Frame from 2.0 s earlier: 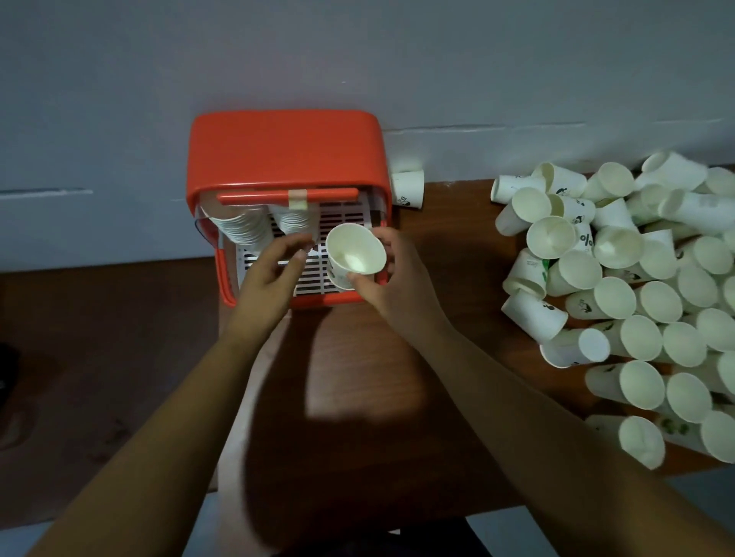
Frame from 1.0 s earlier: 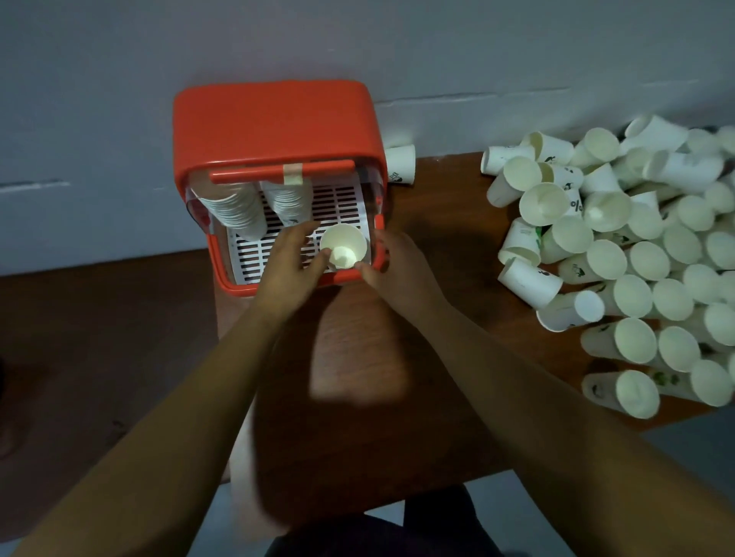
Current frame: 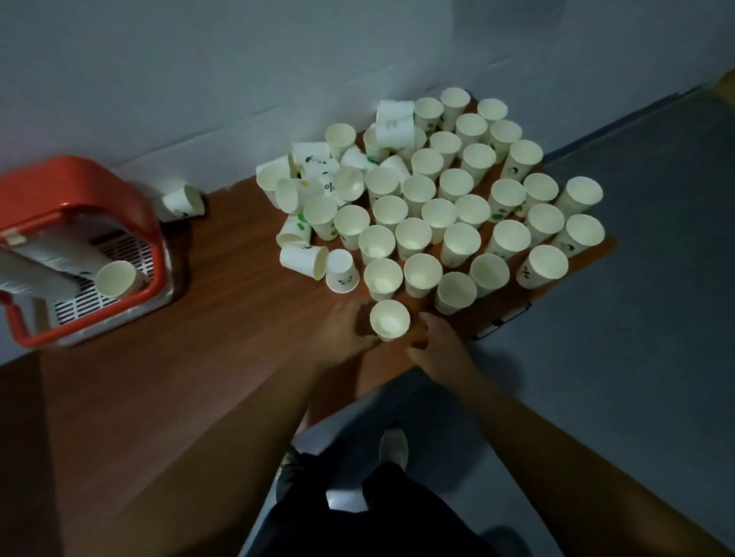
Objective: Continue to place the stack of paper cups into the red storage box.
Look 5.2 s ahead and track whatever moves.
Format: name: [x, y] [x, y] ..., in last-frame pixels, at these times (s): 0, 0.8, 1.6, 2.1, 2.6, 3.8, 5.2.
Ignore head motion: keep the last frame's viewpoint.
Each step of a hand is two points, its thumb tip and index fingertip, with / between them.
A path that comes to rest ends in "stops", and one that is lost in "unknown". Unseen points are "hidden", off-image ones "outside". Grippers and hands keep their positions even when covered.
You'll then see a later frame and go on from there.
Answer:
paper cup with dark blue logo: [389, 320] [387, 321] [278, 302] [38, 285] [105, 276] hidden hidden
paper cup with green leaf print: [455, 293] [450, 291] [342, 285] [141, 265] [113, 245] [107, 273] [107, 273]
white paper cup: [273, 180] [273, 180] [273, 180] [273, 180] [273, 180] [273, 180] [247, 190]
paper cup with yellow print: [293, 195] [293, 195] [293, 195] [293, 195] [293, 195] [293, 195] [286, 210]
left hand: [384, 338]/[374, 305] [399, 332]/[378, 314] [285, 318]/[260, 280] [42, 301]/[5, 272] [114, 293]/[99, 262] [93, 294]/[92, 280] [253, 201]/[245, 172]
right hand: [411, 348]/[414, 328] [438, 314]/[455, 267] [339, 303]/[349, 256] [132, 278]/[135, 233] [103, 255]/[118, 216] [149, 281]/[155, 243] [292, 212]/[282, 195]

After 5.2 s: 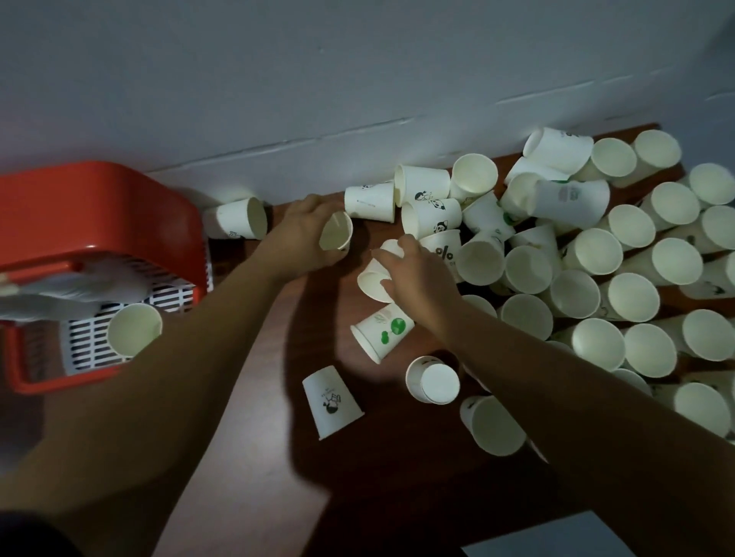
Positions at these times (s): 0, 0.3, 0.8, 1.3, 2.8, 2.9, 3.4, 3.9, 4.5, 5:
white paper cup: [334, 232] [246, 258] [78, 329] [104, 341] hidden hidden hidden hidden hidden hidden
paper cup with yellow print: [380, 273] [333, 264] [212, 321] [156, 314] [124, 327] [124, 327] [124, 327] [124, 327] hidden hidden
paper cup with black drawing: [332, 402] [332, 402] [332, 402] [332, 402] [266, 369] [269, 360] [315, 301] [262, 322] [169, 295] [218, 293]
paper cup with round blue logo: [370, 202] [370, 202] [370, 202] [370, 202] [370, 202] [370, 202] [353, 263] [319, 265] [234, 296] [194, 315]
left hand: [341, 256]/[338, 207] [255, 281]/[235, 227] [92, 348]/[52, 298] [97, 364]/[91, 310] [168, 435]/[167, 396] [169, 441]/[166, 395] [258, 362]/[230, 316] [212, 378]/[179, 327] [112, 349]/[63, 297] [151, 371]/[123, 298]
right hand: [388, 281]/[380, 250] [348, 245]/[346, 235] [226, 295]/[230, 280] [170, 298]/[177, 301] [189, 398]/[205, 390] [193, 392]/[211, 386] [334, 272]/[358, 239] [309, 299]/[331, 263] [210, 330]/[238, 269] [154, 350]/[175, 284]

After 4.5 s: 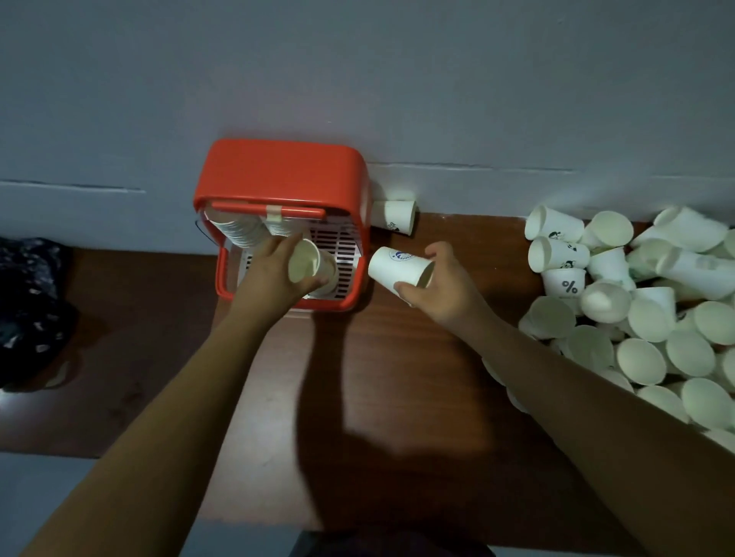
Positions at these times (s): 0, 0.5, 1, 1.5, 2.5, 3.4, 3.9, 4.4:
paper cup with black drawing: [307, 262] [316, 274] hidden hidden hidden hidden hidden hidden
paper cup with round blue logo: [400, 271] [379, 275] [320, 271] [326, 272] [332, 273] [332, 273] [332, 273] hidden
paper cup with green dots: [510, 356] [510, 356] [510, 356] [510, 356] [525, 365] [384, 331] [304, 262] [332, 271]
paper cup with panda print: [537, 391] [537, 391] [537, 391] [537, 391] [551, 402] [490, 354] [416, 328] [377, 312]
left hand: [320, 281]/[297, 235] [337, 306]/[320, 249] [290, 253]/[313, 256] [310, 283]/[316, 258] [518, 372]/[506, 342] [385, 344]/[356, 318] [323, 274]/[290, 237] [338, 290]/[327, 254]
right hand: [399, 287]/[426, 249] [368, 288]/[393, 245] [318, 297]/[324, 251] [314, 295]/[342, 248] [550, 429]/[572, 393] [497, 362]/[512, 335] [418, 331]/[439, 305] [398, 310]/[411, 282]

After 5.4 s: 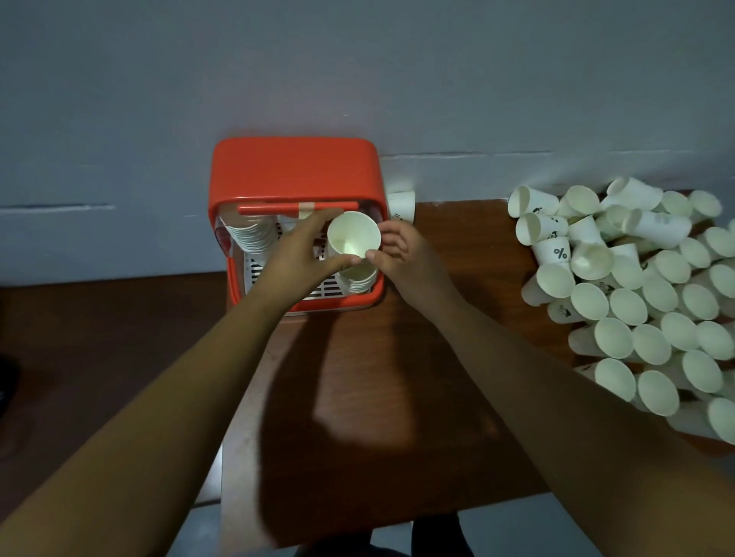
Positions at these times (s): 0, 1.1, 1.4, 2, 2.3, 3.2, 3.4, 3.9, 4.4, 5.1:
paper cup with panda print: [353, 238] [358, 260] [361, 263] [361, 263] [361, 263] [361, 263] [361, 263] [361, 263] hidden hidden
white paper cup: [609, 379] [609, 379] [609, 379] [609, 379] [600, 376] [538, 363] [491, 342] [329, 261] [354, 260] hidden
paper cup with yellow mark: [653, 392] [653, 392] [653, 392] [659, 396] [642, 389] [603, 371] [572, 341] [451, 274] [415, 242] [359, 262]
left hand: [357, 260]/[340, 215] [358, 282]/[344, 241] [349, 285]/[327, 262] [610, 388]/[591, 365] [656, 409]/[629, 363] [591, 398]/[569, 350] [545, 379]/[520, 328] [368, 290]/[325, 246] [364, 285]/[345, 242] [346, 274]/[342, 245]
right hand: [366, 253]/[373, 230] [370, 279]/[376, 253] [405, 286]/[417, 255] [696, 429]/[708, 414] [691, 429]/[709, 407] [640, 405]/[655, 368] [609, 374]/[619, 328] [464, 298]/[479, 251] [413, 256]/[440, 211] [358, 286]/[366, 237]

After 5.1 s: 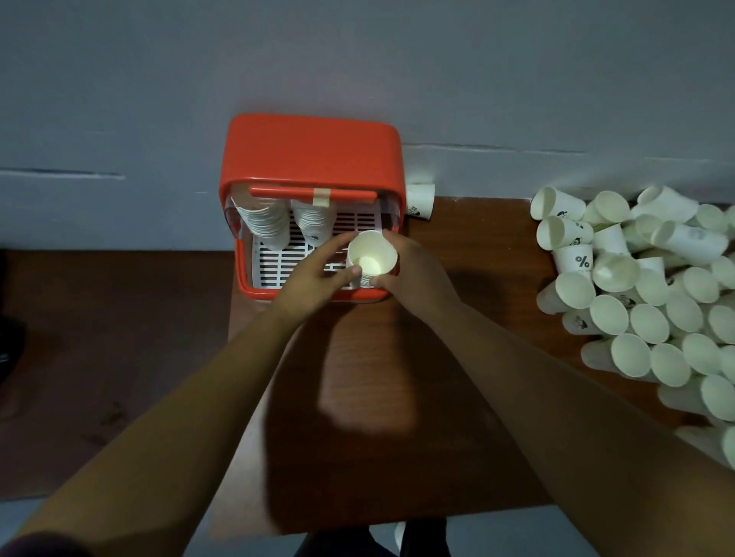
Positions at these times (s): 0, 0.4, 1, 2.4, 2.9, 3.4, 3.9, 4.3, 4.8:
paper cup with green logo: [567, 293] [567, 293] [567, 293] [393, 253] [376, 252] hidden hidden hidden hidden
white paper cup: [620, 355] [620, 355] [620, 355] [506, 287] [458, 252] [380, 247] stops
left hand: [358, 267]/[356, 236] [353, 299]/[344, 293] [582, 326]/[572, 307] [417, 263]/[386, 217] [392, 279]/[372, 236] [339, 263]/[348, 237] [365, 268]/[353, 235] [473, 335]/[473, 326] [632, 353]/[613, 300]
right hand: [369, 281]/[382, 229] [420, 304]/[441, 263] [656, 376]/[693, 345] [511, 301]/[522, 242] [458, 263]/[482, 217] [377, 266]/[390, 211] [387, 269]/[395, 230] [584, 346]/[594, 327] [680, 372]/[707, 344]

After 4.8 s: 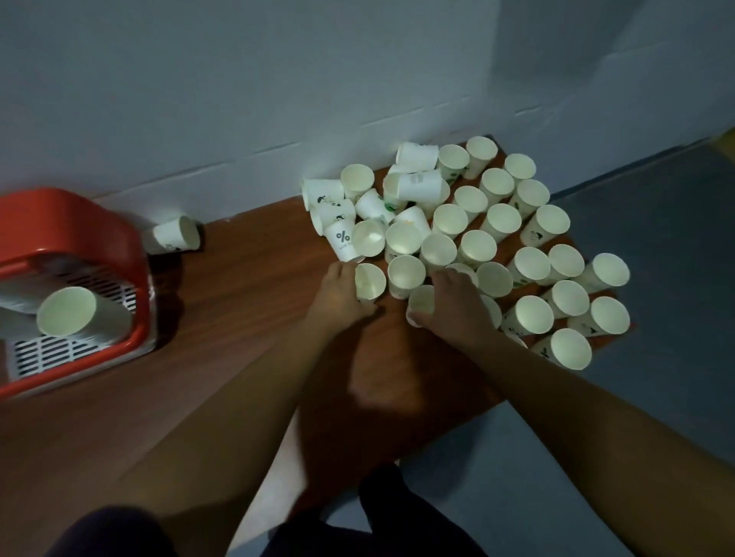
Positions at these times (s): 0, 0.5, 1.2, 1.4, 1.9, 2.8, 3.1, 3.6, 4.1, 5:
stack of nested paper cups: [84, 317] [84, 317] [84, 317] [84, 317] [84, 317] [66, 295] [62, 279] [62, 286] [73, 279] [73, 279]
white paper cup: [369, 281] [364, 285] [47, 312] [13, 311] [87, 310] hidden hidden hidden hidden hidden
paper cup with black lettering: [423, 304] [411, 310] [181, 302] [126, 306] [81, 279] hidden hidden hidden hidden hidden
paper cup with dark emblem: [172, 237] [172, 237] [172, 237] [172, 237] [172, 237] [172, 237] [172, 237] [172, 237] [172, 237] [217, 248]
left hand: [378, 307]/[357, 265] [378, 301]/[361, 265] [56, 336]/outside [16, 335]/outside [85, 338]/[57, 294] [67, 324]/[54, 301] [60, 304]/[51, 290] [63, 316]/[55, 296] [163, 304]/[165, 299] [230, 260]/[203, 231]
right hand: [411, 310]/[432, 275] [415, 323]/[419, 292] [154, 319]/[171, 279] [85, 325]/[101, 280] [38, 302]/[67, 259] [67, 319]/[83, 290] [73, 301]/[86, 277] [87, 306]/[88, 270] [241, 266]/[248, 246] [316, 225]/[305, 215]

